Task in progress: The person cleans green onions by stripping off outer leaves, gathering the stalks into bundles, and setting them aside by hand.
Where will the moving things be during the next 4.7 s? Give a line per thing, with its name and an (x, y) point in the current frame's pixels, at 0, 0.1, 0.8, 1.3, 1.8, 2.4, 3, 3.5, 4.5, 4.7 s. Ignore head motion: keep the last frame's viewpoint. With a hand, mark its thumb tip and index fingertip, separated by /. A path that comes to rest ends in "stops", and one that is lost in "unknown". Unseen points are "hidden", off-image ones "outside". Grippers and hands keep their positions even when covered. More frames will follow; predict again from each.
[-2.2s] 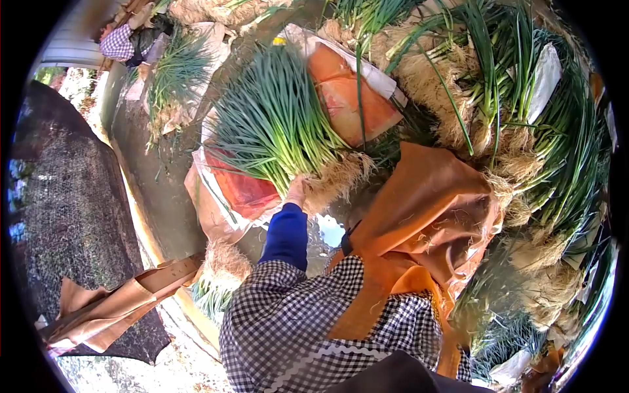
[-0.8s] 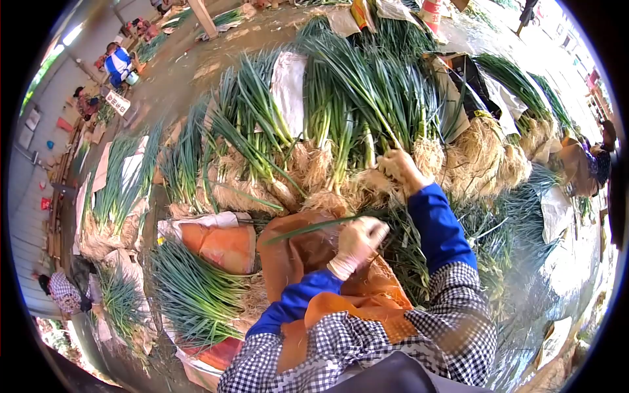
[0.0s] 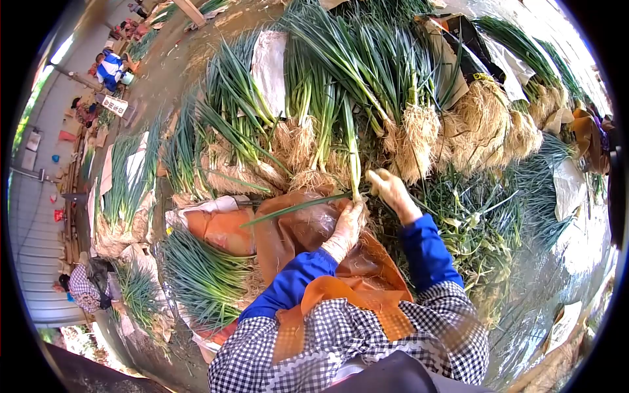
left hand: (361, 202)/(366, 199) (357, 197)/(362, 197) (353, 201)/(362, 213) (352, 201)/(360, 211) (354, 203)/(366, 216) (356, 203)/(365, 217) (372, 213)/(371, 218) (371, 216)/(362, 211) (376, 222)/(374, 219) (373, 222)/(370, 210)
right hand: (371, 172)/(372, 179) (356, 163)/(361, 166) (357, 169)/(350, 174) (352, 173)/(348, 179) (374, 198)/(377, 208) (342, 155)/(343, 161) (403, 204)/(413, 203) (363, 223)/(375, 229) (381, 215)/(385, 217) (368, 186)/(374, 188)

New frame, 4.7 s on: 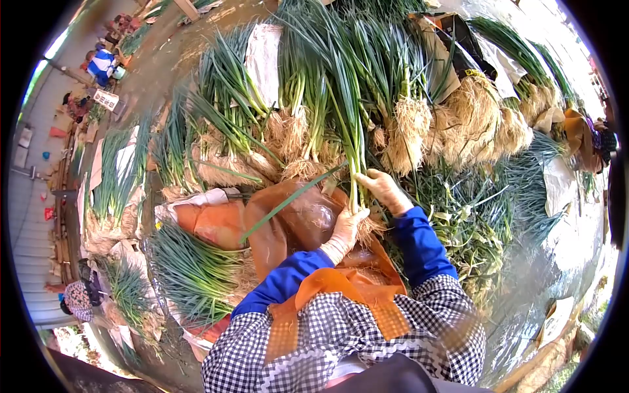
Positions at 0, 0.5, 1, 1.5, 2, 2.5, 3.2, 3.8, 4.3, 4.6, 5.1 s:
bunch of green onions: (354, 147) (359, 152) (355, 148) (350, 150) (348, 144) (347, 141) (345, 146) (344, 145) (342, 144) (348, 145) (336, 136)
left hand: (366, 212)/(362, 200) (360, 210)/(357, 199) (358, 208)/(357, 196) (347, 203)/(355, 200) (347, 204)/(354, 204) (344, 205)/(353, 201) (343, 199)/(351, 199) (342, 194)/(353, 191) (341, 197)/(345, 196) (351, 200)/(345, 186) (319, 191)/(336, 187)
right hand: (361, 175)/(366, 178) (432, 213)/(428, 218) (363, 192)/(362, 192) (372, 213)/(376, 220) (353, 154)/(357, 142) (357, 150)/(349, 158) (370, 174)/(375, 161) (385, 208)/(392, 206) (379, 254)/(381, 254) (364, 197)/(366, 190) (382, 159)/(386, 157)

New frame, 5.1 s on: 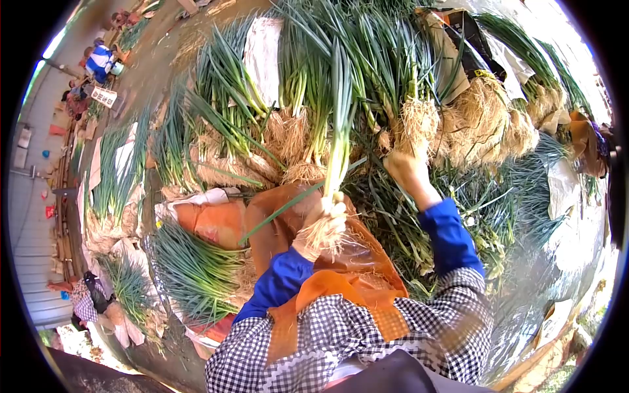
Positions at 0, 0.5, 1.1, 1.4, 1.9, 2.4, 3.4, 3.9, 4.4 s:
bunch of green onions: (340, 142) (334, 157) (355, 162) (348, 162) (350, 159) (344, 157) stops
left hand: (322, 200)/(340, 196) (351, 214)/(354, 209) (364, 218)/(365, 215) (353, 213)/(356, 205) (364, 216)/(361, 210) (351, 209)/(354, 207) (341, 212)/(351, 208) (343, 213)/(357, 203) (337, 210)/(346, 205)
right hand: (387, 163)/(391, 160) (388, 200)/(380, 193) (366, 192)/(378, 197) (418, 240)/(428, 234) (364, 190)/(360, 192) (356, 175)/(358, 165) (422, 258)/(412, 257) (461, 223)/(469, 217) (414, 211)/(413, 213)

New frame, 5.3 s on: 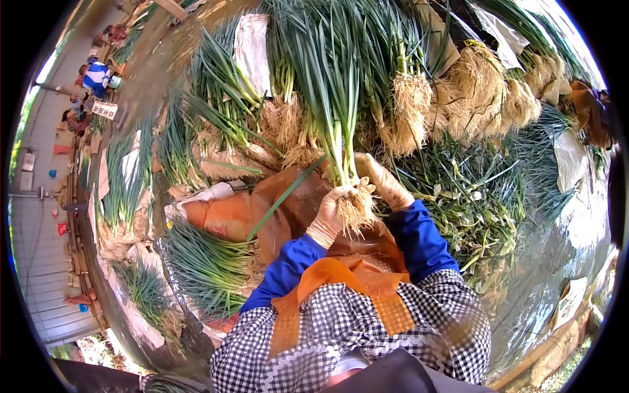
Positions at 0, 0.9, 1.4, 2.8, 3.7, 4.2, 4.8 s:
bunch of green onions: (338, 140) (337, 150) (334, 147) (331, 139) (329, 148) (326, 147) (322, 137)
left hand: (346, 187)/(355, 182) (371, 199)/(371, 193) (360, 194)/(359, 189) (349, 191)/(357, 182) (361, 201)/(364, 187) (360, 198)/(361, 183) (335, 197)/(347, 174)
right hand: (366, 161)/(350, 160) (370, 179)/(381, 187) (382, 161)/(385, 164) (386, 169)/(382, 167) (373, 187)/(388, 184) (387, 189)/(388, 182) (396, 191)/(402, 186)

